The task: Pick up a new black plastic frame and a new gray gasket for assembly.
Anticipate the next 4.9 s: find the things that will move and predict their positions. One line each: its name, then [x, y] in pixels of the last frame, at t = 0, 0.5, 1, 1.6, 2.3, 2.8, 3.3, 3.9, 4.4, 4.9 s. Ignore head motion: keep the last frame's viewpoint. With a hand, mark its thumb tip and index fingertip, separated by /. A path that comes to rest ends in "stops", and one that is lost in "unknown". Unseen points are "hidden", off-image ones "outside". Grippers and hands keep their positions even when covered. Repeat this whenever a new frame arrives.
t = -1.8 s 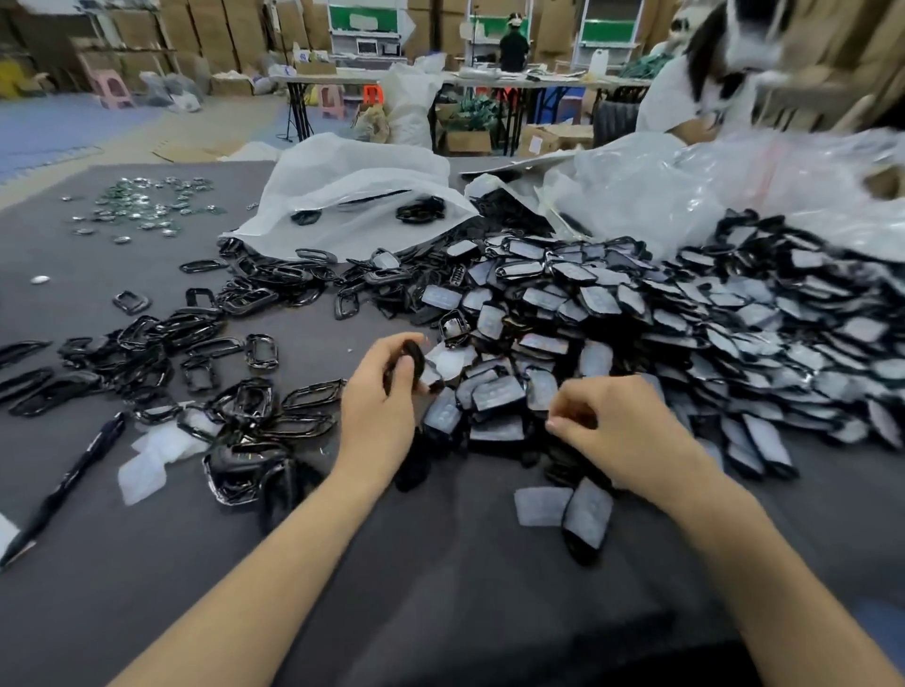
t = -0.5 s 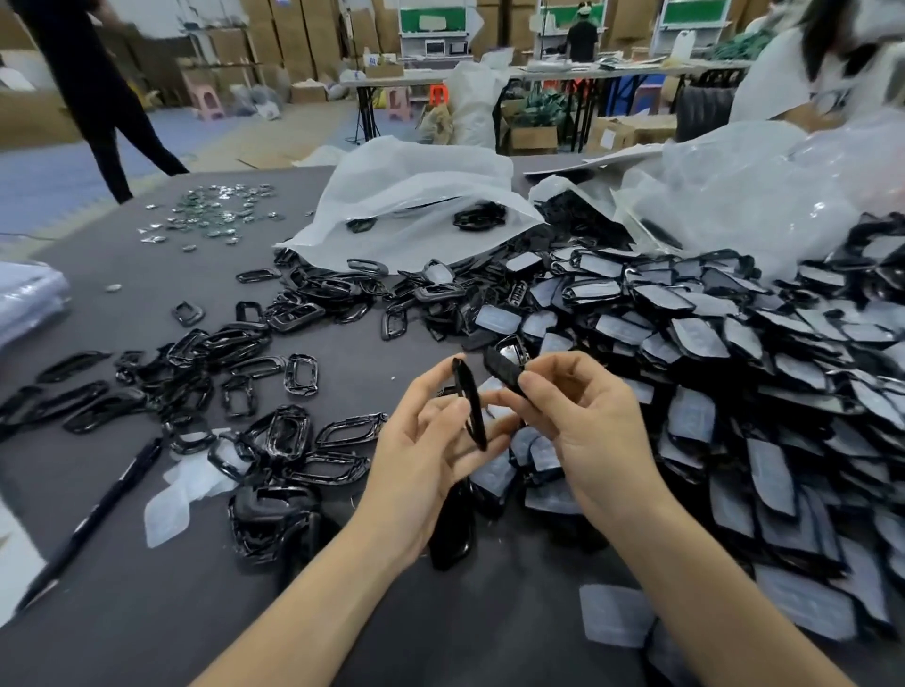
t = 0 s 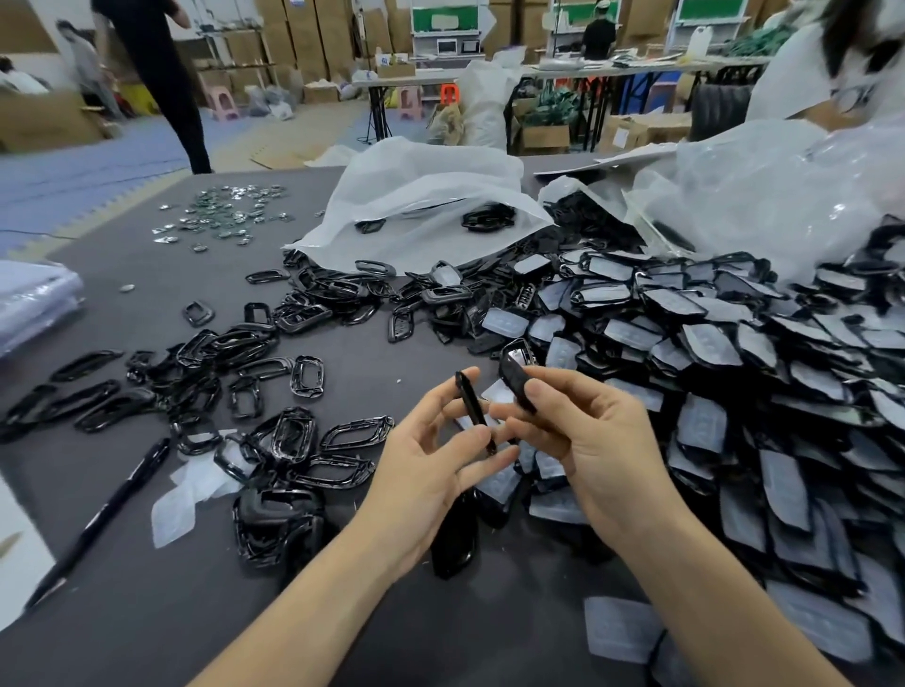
black plastic frame: [474, 408] [479, 407] [468, 406] [449, 392] [445, 421] [487, 403] [486, 418] [483, 419] [484, 417] [485, 410]
black button insert: [515, 381] [509, 381] [506, 381] [504, 388] [514, 402] [504, 413] [491, 418] [488, 421] [487, 418] [486, 411]
left hand: [492, 433]/[491, 376] [490, 435]/[489, 387] [471, 416]/[467, 363] [467, 421]/[457, 360] [451, 409]/[464, 362] [469, 432]/[468, 357] [479, 431]/[498, 394] [489, 435]/[501, 388] [485, 427]/[487, 415] [479, 425]/[483, 410]
right hand: [526, 383]/[513, 375] [527, 390]/[513, 373] [522, 393]/[512, 380] [519, 396]/[509, 383] [508, 404]/[533, 414] [497, 414]/[489, 407] [513, 400]/[507, 388] [502, 410]/[513, 407] [506, 404]/[503, 393] [505, 402]/[509, 389]

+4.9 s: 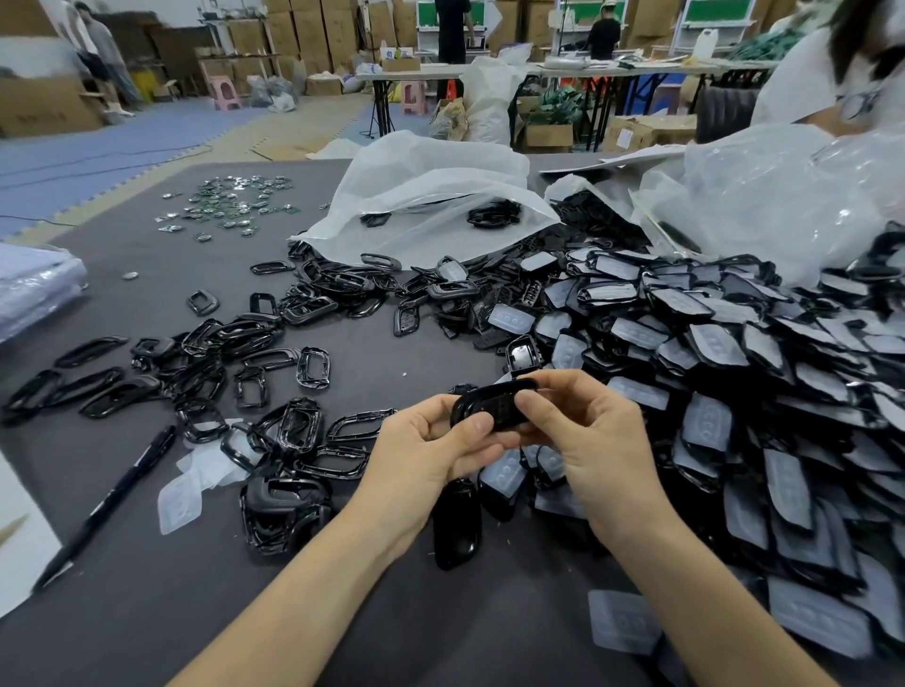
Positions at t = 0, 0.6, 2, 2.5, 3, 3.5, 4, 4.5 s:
black plastic frame: [493, 404] [494, 416] [386, 392] [410, 395] [415, 399] [414, 399] [416, 398] [481, 402]
black button insert: [495, 405] [496, 417] [386, 392] [410, 395] [415, 399] [414, 399] [416, 398] hidden
translucent gray gasket: hidden hidden hidden hidden hidden [495, 334] [473, 332] [488, 403]
left hand: [488, 419]/[491, 404] [478, 421]/[503, 408] [386, 389]/[378, 363] [409, 386]/[409, 362] [414, 391]/[419, 368] [411, 388]/[401, 342] [425, 388]/[457, 389] [472, 401]/[496, 399]
right hand: [514, 397]/[518, 384] [510, 414]/[511, 406] [502, 318]/[500, 313] [507, 290]/[500, 283] [511, 321]/[500, 319] [509, 331]/[506, 318] [479, 342]/[485, 336] [503, 419]/[507, 403]

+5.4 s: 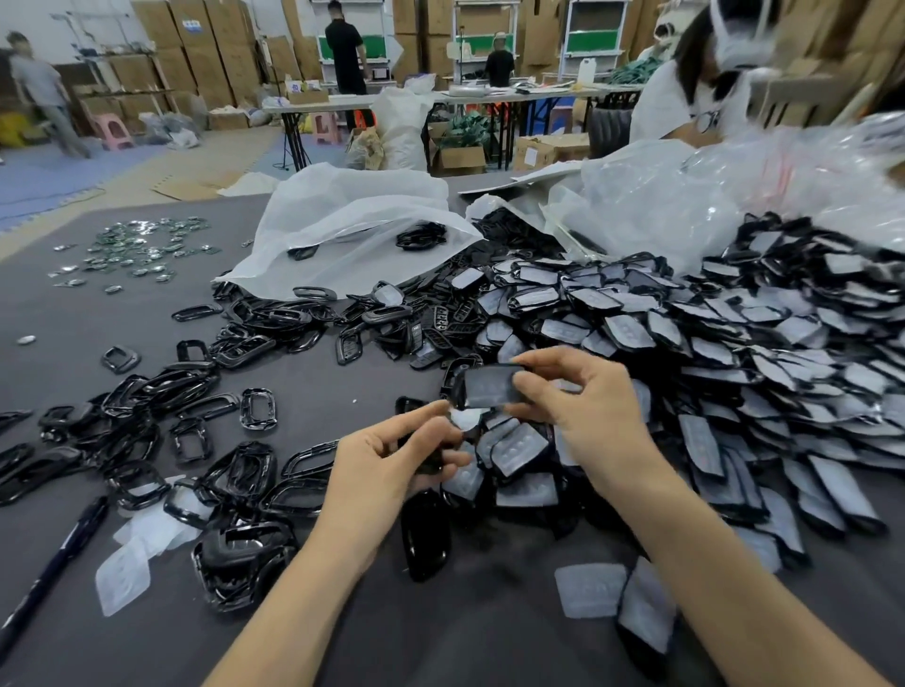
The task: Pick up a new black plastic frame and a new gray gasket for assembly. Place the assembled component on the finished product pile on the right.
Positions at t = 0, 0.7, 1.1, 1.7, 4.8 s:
black plastic frame: [420, 432] [371, 412] [312, 405] [313, 416] [341, 390]
black button insert: hidden [371, 411] [312, 404] [313, 414] [341, 390]
left hand: [445, 422]/[457, 416] [375, 408]/[350, 359] [314, 408]/[280, 370] [308, 420]/[288, 382] [338, 397]/[362, 380]
right hand: [513, 379]/[511, 370] [681, 276]/[679, 277] [439, 322]/[430, 327] [386, 287]/[390, 280] [404, 372]/[403, 364]

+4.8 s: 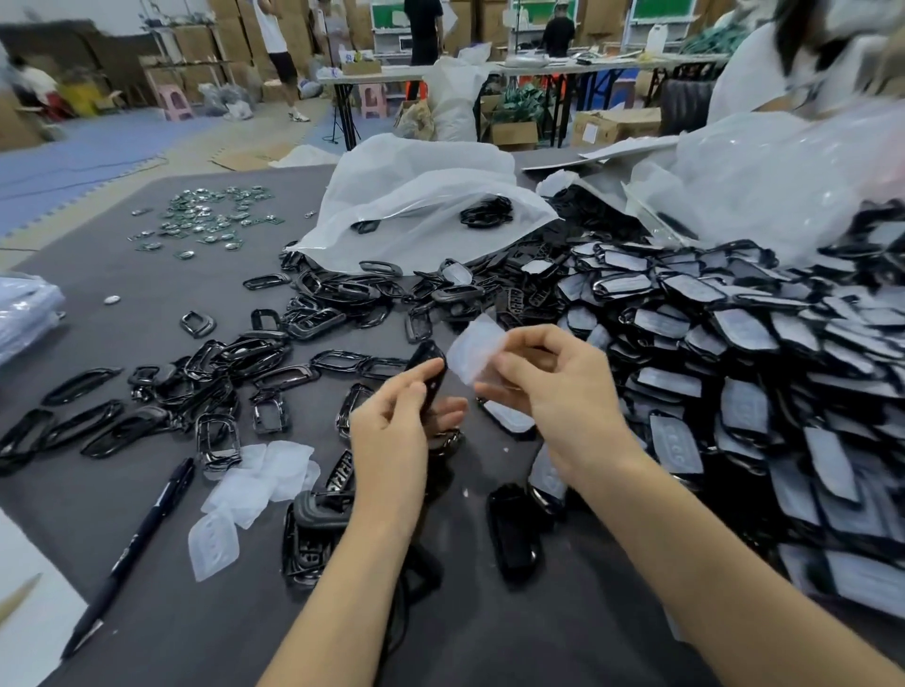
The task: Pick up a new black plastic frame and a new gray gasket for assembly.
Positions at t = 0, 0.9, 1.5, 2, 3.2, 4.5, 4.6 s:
black plastic frame: [424, 374] [444, 383] [482, 393] [495, 393] [515, 411] stops
black button insert: [424, 374] [459, 386] [482, 393] hidden hidden hidden hidden
translucent gray gasket: [475, 348] [538, 389] [514, 408] [503, 397] [514, 412] stops
left hand: [419, 381]/[447, 365] [433, 396]/[467, 374] [491, 409]/[491, 371] [516, 400]/[514, 368] [529, 419]/[531, 380] [497, 407]/[518, 391] [496, 406]/[517, 390]
right hand: [493, 359]/[495, 351] [549, 393]/[528, 367] [512, 383]/[518, 383] [514, 378]/[523, 378] [519, 395]/[524, 394] [526, 386]/[523, 397] [521, 383]/[521, 397]

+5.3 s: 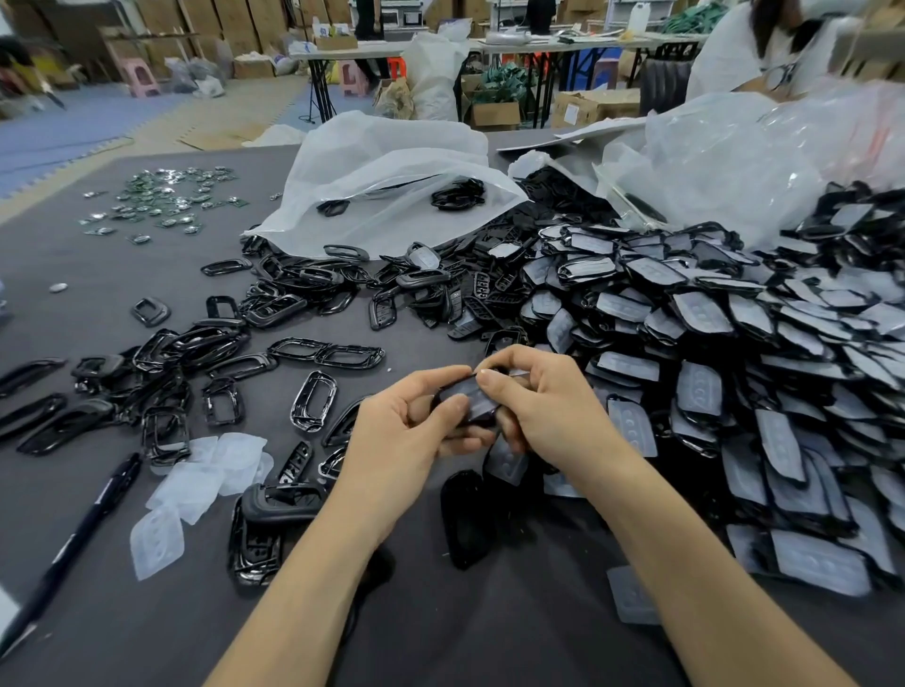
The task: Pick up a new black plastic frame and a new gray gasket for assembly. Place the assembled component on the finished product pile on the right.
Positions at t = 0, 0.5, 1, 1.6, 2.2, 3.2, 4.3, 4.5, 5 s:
black plastic frame: [468, 399] [472, 383] [481, 382] [479, 373] [479, 373] [739, 322] hidden hidden hidden
black plastic frame: hidden hidden hidden hidden hidden [313, 403] [315, 408] [312, 402] [425, 397]
translucent gray gasket: hidden hidden hidden hidden hidden [410, 411] [429, 428] [427, 431] [650, 289]
left hand: [463, 398]/[474, 370] [474, 396]/[487, 366] [456, 385]/[492, 372] [454, 384]/[493, 364] [465, 389]/[482, 361] [292, 434]/[301, 402] [312, 417]/[312, 382] [317, 405]/[312, 372] [419, 381]/[432, 351]
right hand: [481, 370]/[475, 382] [488, 343]/[488, 373] [493, 337]/[507, 373] [507, 342]/[516, 345] [500, 364]/[502, 350] [735, 309]/[726, 297] [421, 435]/[416, 410] [425, 414]/[424, 412] [680, 275]/[649, 266]

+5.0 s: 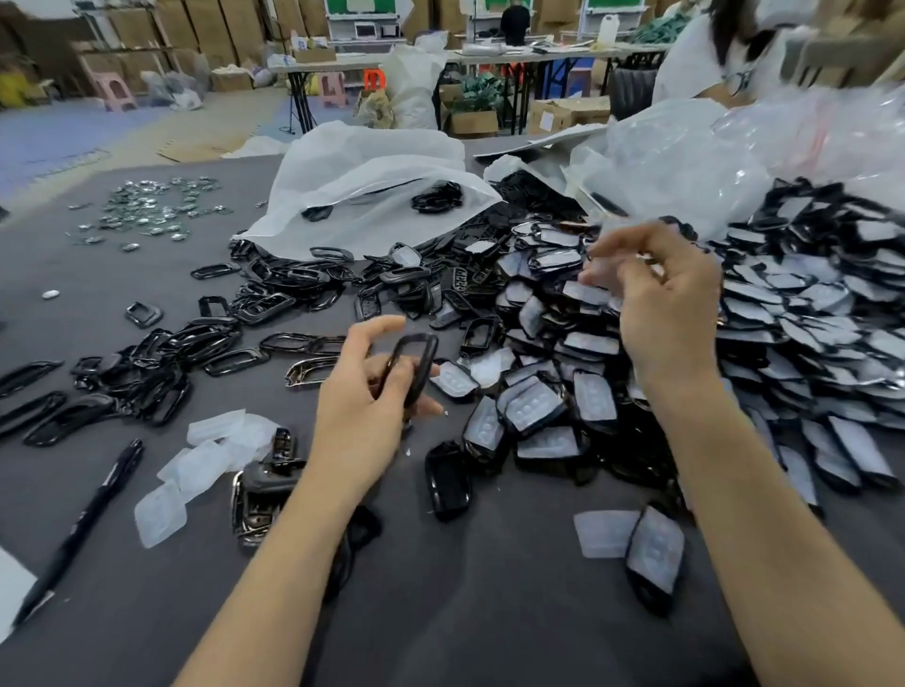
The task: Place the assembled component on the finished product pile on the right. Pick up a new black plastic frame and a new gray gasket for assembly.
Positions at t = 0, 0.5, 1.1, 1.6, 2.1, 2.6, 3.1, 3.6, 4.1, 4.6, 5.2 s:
black plastic frame: [407, 371] [414, 368] [442, 374] [443, 383] [468, 365] [479, 365] [492, 382] [493, 384] [462, 368] [485, 380] [488, 378]
translucent gray gasket: [602, 269] [636, 443] hidden hidden [554, 350] [563, 371] [561, 378] [558, 385] [555, 393] [529, 414] [552, 418]
black button insert: hidden hidden hidden [630, 474] [522, 342] [530, 354] [531, 361] [515, 370] [533, 366] [501, 378] [504, 385]
left hand: [402, 358]/[412, 328] [441, 376]/[431, 328] [453, 374]/[450, 332] [449, 382]/[447, 335] [483, 393]/[465, 325] [501, 398]/[472, 322] [507, 412]/[493, 341] [489, 407]/[496, 345] [465, 387]/[497, 383] [518, 393]/[519, 410] [495, 388]/[505, 407]
right hand: [623, 254]/[594, 245] [616, 463]/[609, 456] [610, 465]/[613, 445] [613, 482]/[617, 456] [534, 323]/[533, 337] [546, 334]/[539, 351] [525, 361]/[537, 348] [518, 370]/[510, 353] [538, 360]/[542, 359] [506, 388]/[516, 380] [514, 381]/[506, 387]

